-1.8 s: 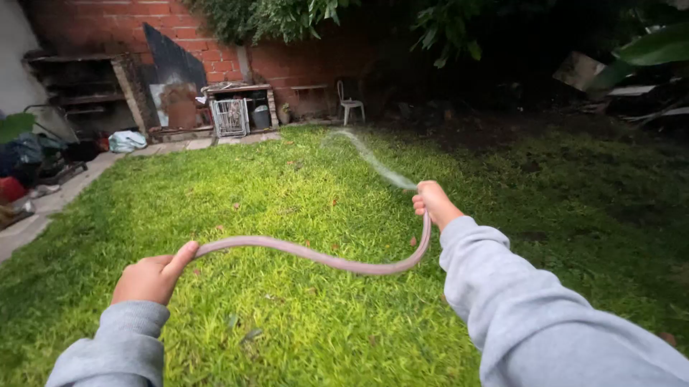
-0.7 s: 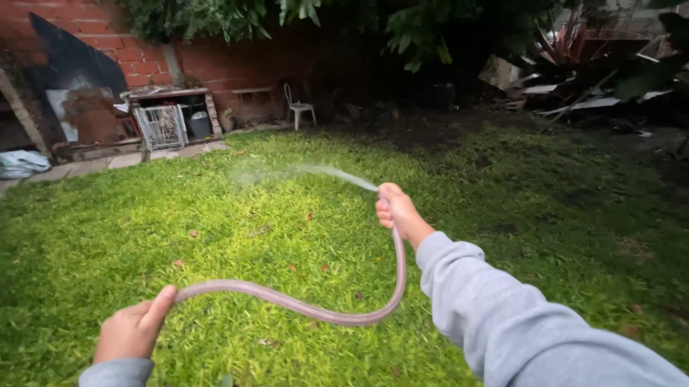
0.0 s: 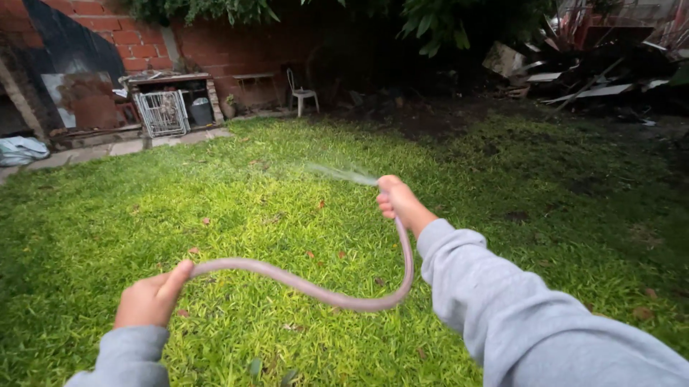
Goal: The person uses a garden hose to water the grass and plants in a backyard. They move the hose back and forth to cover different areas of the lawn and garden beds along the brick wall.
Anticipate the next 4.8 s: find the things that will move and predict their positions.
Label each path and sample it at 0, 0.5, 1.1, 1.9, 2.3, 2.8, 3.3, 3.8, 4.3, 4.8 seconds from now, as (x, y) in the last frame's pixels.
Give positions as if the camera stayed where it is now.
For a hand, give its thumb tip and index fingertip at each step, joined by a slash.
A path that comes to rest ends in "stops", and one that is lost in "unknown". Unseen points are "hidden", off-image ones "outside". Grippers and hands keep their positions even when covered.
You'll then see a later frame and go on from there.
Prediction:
pink garden hose: (326, 297) (340, 295) (337, 307) (321, 307) (312, 309) (317, 310) (376, 294) (437, 305) (482, 310) (507, 325)
left hand: (186, 265)/(187, 279) (194, 266)/(199, 297) (185, 281)/(191, 318) (161, 288)/(173, 326) (140, 294)/(148, 336) (153, 291)/(161, 335) (235, 261)/(234, 292) (303, 256)/(298, 286) (351, 255)/(344, 283) (378, 262)/(367, 273)
right hand: (382, 179)/(376, 183) (375, 189)/(375, 193) (366, 179)/(369, 186) (360, 164)/(356, 172) (332, 168)/(331, 177) (341, 163)/(340, 170) (459, 163)/(455, 162) (536, 178)/(526, 177) (587, 200)/(584, 197) (637, 215)/(623, 211)

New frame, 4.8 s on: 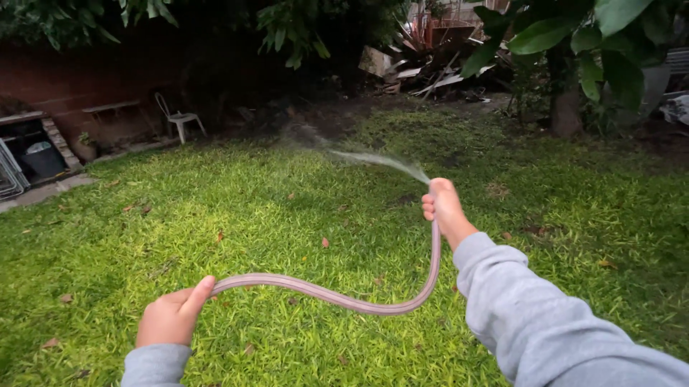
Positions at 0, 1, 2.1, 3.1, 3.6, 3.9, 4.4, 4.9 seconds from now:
pink garden hose: (350, 303) (398, 295) (411, 297) (346, 310) (387, 322) (429, 334) (503, 321) (567, 310)
left hand: (208, 281)/(208, 296) (263, 270)/(258, 285) (274, 251)/(267, 264) (207, 262)/(209, 276) (244, 261)/(241, 280) (287, 260)/(278, 281) (356, 236)/(345, 257) (425, 233)/(407, 255)
right hand: (434, 183)/(427, 181) (489, 190)/(486, 187) (545, 208)/(544, 203) (464, 206)/(462, 200) (546, 248)/(543, 250) (610, 256)/(611, 261) outside outside

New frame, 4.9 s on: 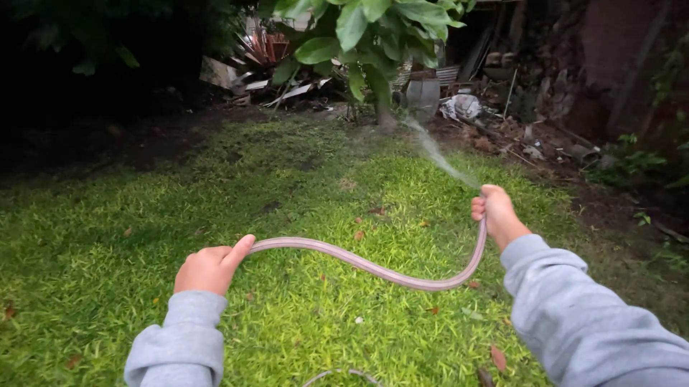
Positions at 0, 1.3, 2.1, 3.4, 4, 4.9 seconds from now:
pink garden hose: (388, 275) (407, 296) (295, 302) (263, 309) (350, 311) (317, 305)
left hand: (252, 241)/(244, 267) (279, 245)/(263, 272) (121, 277)/(120, 301) (67, 285)/(70, 307) (192, 257)/(180, 291) (150, 267)/(145, 300)
right hand: (487, 187)/(486, 186) (534, 235)/(533, 233) (418, 212)/(415, 211) (418, 227)/(415, 228) (519, 249)/(515, 248) (456, 236)/(454, 234)

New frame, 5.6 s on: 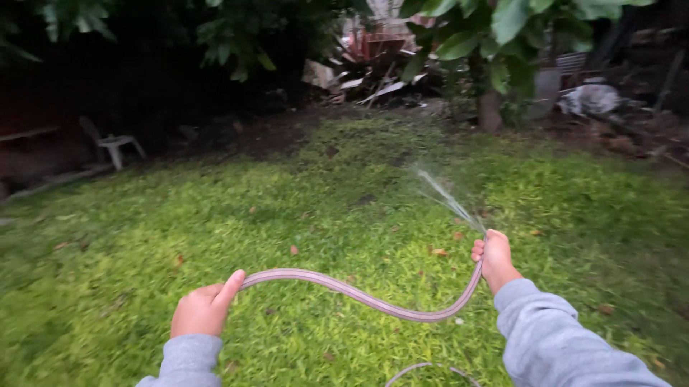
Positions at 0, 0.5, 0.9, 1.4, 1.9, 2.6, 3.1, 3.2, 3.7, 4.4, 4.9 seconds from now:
pink garden hose: (374, 302) (331, 305) (313, 312) (330, 303) (345, 295) (374, 289) (444, 288) (455, 286) (506, 285) (549, 280) (590, 289)
left hand: (237, 278)/(231, 304) (174, 308)/(180, 329) (146, 328)/(149, 350) (167, 310)/(168, 325) (189, 299)/(191, 317) (232, 278)/(226, 301) (312, 258)/(302, 279) (324, 253)/(316, 286) (372, 257)/(363, 287) (424, 246)/(408, 274) (459, 239)/(438, 262)
right hand: (491, 233)/(489, 229) (429, 216)/(428, 212) (402, 212)/(400, 209) (425, 206)/(423, 201) (435, 201)/(431, 196) (485, 206)/(485, 201) (573, 211)/(573, 207) (584, 212)/(583, 206) (616, 192)/(612, 191) (659, 195)/(655, 193) outside

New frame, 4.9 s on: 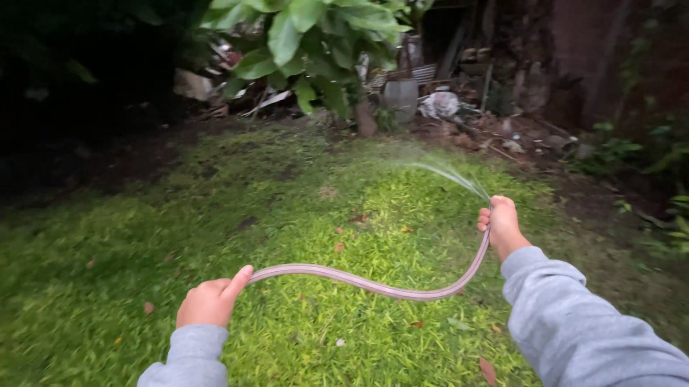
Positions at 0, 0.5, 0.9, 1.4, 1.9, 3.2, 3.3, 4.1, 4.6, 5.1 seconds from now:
pink garden hose: (390, 291) (431, 297) (402, 298) (324, 301) (226, 326) outside outside outside outside outside
left hand: (246, 272)/(236, 301) (292, 256)/(280, 288) (257, 273)/(250, 297) (150, 311)/(145, 344) outside unknown
right hand: (497, 200)/(495, 198) (564, 216)/(562, 211) (520, 210)/(520, 206) (422, 194)/(420, 190) (326, 196)/(325, 191) (72, 234)/(69, 230) (70, 232)/(66, 229) (19, 223)/(15, 223) outside outside

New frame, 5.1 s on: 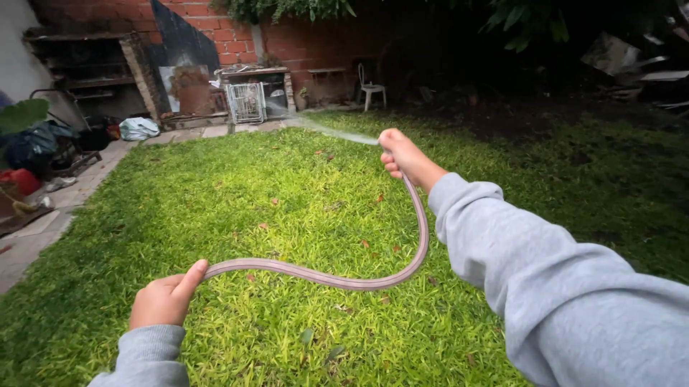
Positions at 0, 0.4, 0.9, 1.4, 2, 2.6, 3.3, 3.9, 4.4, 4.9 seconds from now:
pink garden hose: (347, 283) (350, 279) (361, 274) (374, 278) (374, 291) (371, 299) (355, 280) (383, 280) (413, 284) (438, 296)
left hand: (201, 264)/(200, 289) (200, 261)/(201, 293) (216, 254)/(213, 279) (230, 247)/(227, 263) (234, 248)/(235, 265) (234, 256)/(233, 280) (205, 244)/(207, 278) (235, 246)/(232, 263) (269, 241)/(268, 265) (290, 243)/(288, 265)
right hand: (380, 136)/(379, 143) (386, 155)/(387, 159) (419, 142)/(416, 144) (431, 142)/(429, 145) (402, 137)/(399, 145) (371, 146)/(372, 155) (379, 137)/(378, 142) (429, 141)/(430, 141) (487, 134)/(490, 132) (510, 140)/(506, 140)

